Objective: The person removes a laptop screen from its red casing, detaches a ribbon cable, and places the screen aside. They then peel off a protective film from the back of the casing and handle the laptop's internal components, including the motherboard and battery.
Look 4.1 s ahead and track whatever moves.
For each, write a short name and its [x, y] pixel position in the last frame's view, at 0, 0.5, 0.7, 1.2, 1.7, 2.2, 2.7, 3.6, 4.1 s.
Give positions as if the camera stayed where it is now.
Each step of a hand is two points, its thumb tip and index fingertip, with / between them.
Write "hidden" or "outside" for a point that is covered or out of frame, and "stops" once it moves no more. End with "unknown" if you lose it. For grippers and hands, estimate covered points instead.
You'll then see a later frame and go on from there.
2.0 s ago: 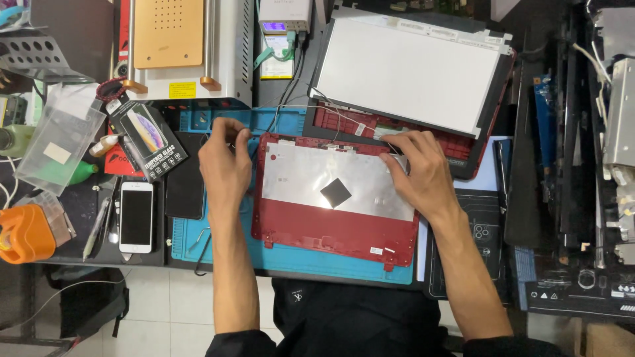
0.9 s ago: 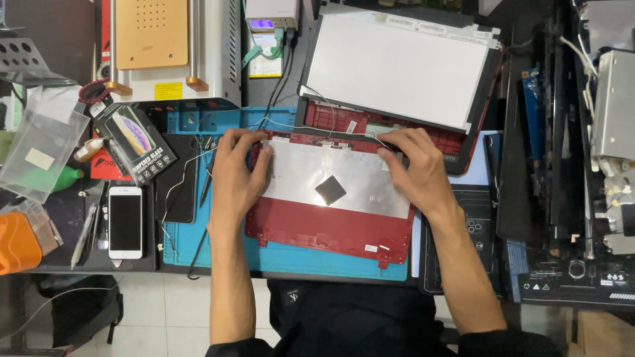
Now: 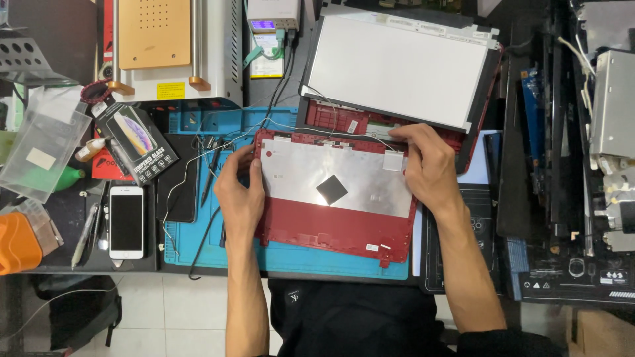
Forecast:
red laptop lid with foil lining: [332, 196] [331, 198] [331, 198] [332, 198] [332, 198] [331, 198] [332, 199] [335, 191] [322, 176]
left hand: [256, 161]/[252, 146] [255, 162]/[251, 149] [255, 161]/[251, 148] [256, 162]/[251, 147] [256, 162]/[251, 148] [256, 162]/[252, 149] [256, 162]/[251, 149] [255, 156]/[251, 151] [231, 155]/[234, 153]
right hand: [415, 141]/[396, 131] [406, 141]/[402, 131] [397, 144]/[396, 133] [389, 151]/[389, 134] [385, 153]/[386, 146] [382, 153]/[384, 143] [386, 151]/[386, 138] [386, 146]/[392, 136] [399, 150]/[392, 131]

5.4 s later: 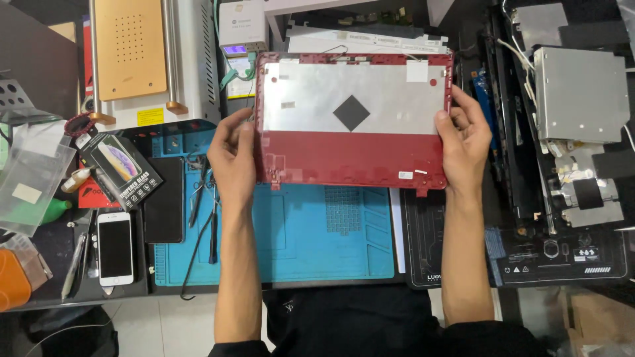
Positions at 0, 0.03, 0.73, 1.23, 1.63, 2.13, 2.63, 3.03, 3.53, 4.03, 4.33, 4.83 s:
red laptop lid with foil lining: [352, 120] [355, 117] [352, 97] [357, 93] [358, 91] [359, 88] [359, 88] [359, 88] [352, 88] [317, 104] [316, 110] [311, 121]
left hand: [247, 124]/[249, 113] [249, 124]/[251, 111] [275, 118]/[265, 93] [285, 117]/[273, 89] [288, 120]/[276, 88] [290, 120]/[276, 92] [289, 121]/[276, 92] [289, 121]/[275, 92] [268, 119]/[261, 96] [228, 118]/[230, 98] [224, 120]/[227, 100] [216, 123]/[221, 105]
right hand: [439, 113]/[449, 87] [442, 111]/[453, 85] [417, 113]/[447, 73] [417, 109]/[452, 67] [422, 102]/[455, 66] [424, 100]/[457, 66] [423, 101]/[456, 68] [423, 101]/[456, 68] [457, 100]/[468, 64] [513, 115]/[468, 67] [461, 98]/[468, 74] [406, 118]/[456, 76]

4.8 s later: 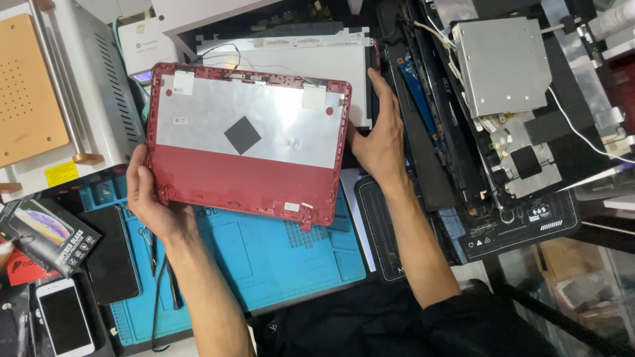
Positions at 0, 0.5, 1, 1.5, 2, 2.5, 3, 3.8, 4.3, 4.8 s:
red laptop lid with foil lining: [246, 141] [250, 116] [255, 109] [236, 127] [254, 153] [272, 160] [266, 150] [276, 101] [278, 108] [277, 112]
white LCD screen panel: [293, 60] [361, 102] [281, 193] [281, 208] [287, 214] [288, 179] stops
left hand: [139, 168]/[141, 147] [154, 156]/[153, 136] [173, 154]/[159, 139] [155, 179]/[140, 156] [195, 214]/[175, 197] [212, 212]/[194, 199] [185, 183]/[173, 165] [199, 128]/[182, 108] [238, 128]/[215, 101] [254, 131]/[243, 108]
right hand: [338, 120]/[375, 71] [341, 113]/[366, 73] [358, 106]/[367, 79] [359, 107]/[368, 91] [359, 124]/[367, 128] [351, 120]/[360, 128] [355, 114]/[363, 111] [350, 133]/[357, 106] [451, 183]/[489, 154] [455, 190]/[480, 163]

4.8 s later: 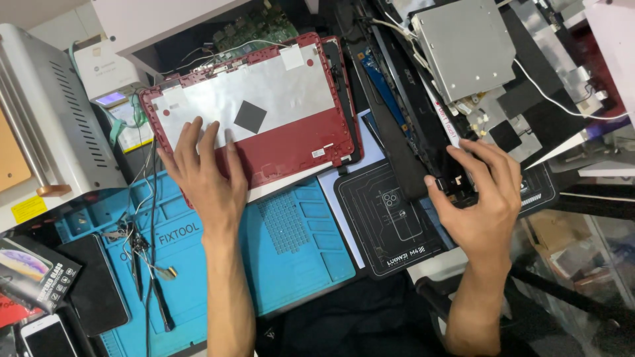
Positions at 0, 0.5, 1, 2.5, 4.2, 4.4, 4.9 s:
stack of black laptop casings with silver optical drive: [473, 71] [473, 71] [473, 71] [478, 94] [445, 101] [441, 101] [436, 102]
dark laptop cover carrying blue motherboard: [389, 111] [389, 111] [389, 111] [400, 130] [533, 156] stops
left hand: [230, 147]/[216, 126] [366, 135]/[361, 103] [433, 143]/[437, 103] [412, 178]/[383, 130] [401, 5]/outside [395, 6]/outside [385, 7]/outside
right hand: [433, 178]/[452, 149] [435, 183]/[440, 164] [552, 178]/[626, 179] [529, 160]/[563, 140] [515, 171]/[509, 154] [508, 172]/[502, 153] [504, 185]/[501, 171]

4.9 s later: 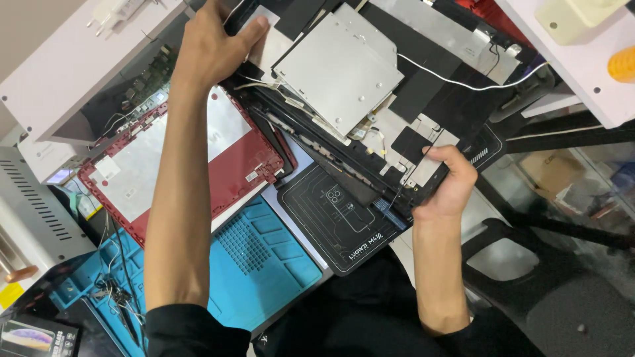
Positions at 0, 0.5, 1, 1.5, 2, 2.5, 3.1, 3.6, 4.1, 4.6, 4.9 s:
stack of black laptop casings with silver optical drive: [357, 87] [343, 106] [295, 95] [284, 95] [312, 94] [336, 83] [344, 81] [336, 80] [350, 75] stops
dark laptop cover carrying blue motherboard: [322, 164] [322, 164] [322, 164] [322, 164] [322, 164] [322, 164] [281, 153] [272, 158] [257, 154] stops
left hand: [262, 23]/[231, 17] [250, 43]/[218, 44] [207, 18]/[192, 28] [205, 12]/[191, 21] [233, 29]/[208, 32] [239, 31]/[221, 26] [292, 157]/[293, 155] [297, 163]/[284, 164] [282, 182]/[271, 178] [285, 185]/[273, 185] [285, 184]/[275, 182]
right hand: [436, 150]/[431, 136] [416, 167]/[412, 154] [367, 165]/[390, 129] [352, 162]/[389, 119] [388, 148]/[413, 117] [396, 145]/[401, 120] [404, 139]/[401, 130] [409, 136]/[410, 133] [411, 135]/[412, 134] [418, 135]/[419, 135] [416, 135]/[417, 134]

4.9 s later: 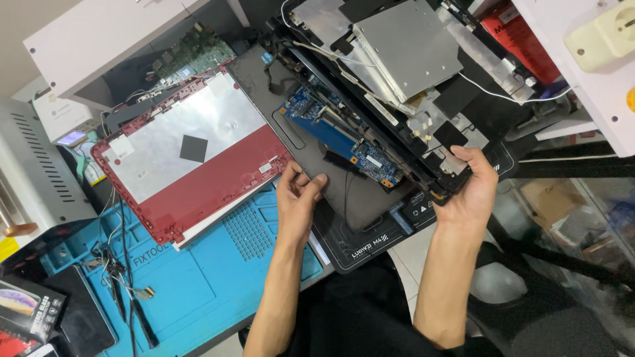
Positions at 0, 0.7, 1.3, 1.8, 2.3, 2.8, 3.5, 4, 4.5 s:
dark laptop cover carrying blue motherboard: [322, 139] [321, 139] [319, 138] [319, 135] [324, 131] [325, 127] [321, 126] stops
left hand: [323, 177]/[313, 174] [330, 161]/[331, 165] [329, 156]/[322, 151] [327, 150]/[318, 140] [327, 143]/[319, 130] [332, 144]/[327, 131] [335, 152]/[332, 147] [336, 152]/[335, 142] [332, 158]/[328, 162]
right hand: [460, 149]/[461, 149] [457, 146]/[460, 147] [451, 149]/[450, 142] [447, 151]/[447, 143] [450, 151]/[450, 141] [450, 151]/[447, 144] [443, 151]/[437, 138] [437, 150]/[435, 137] [441, 152]/[435, 146]

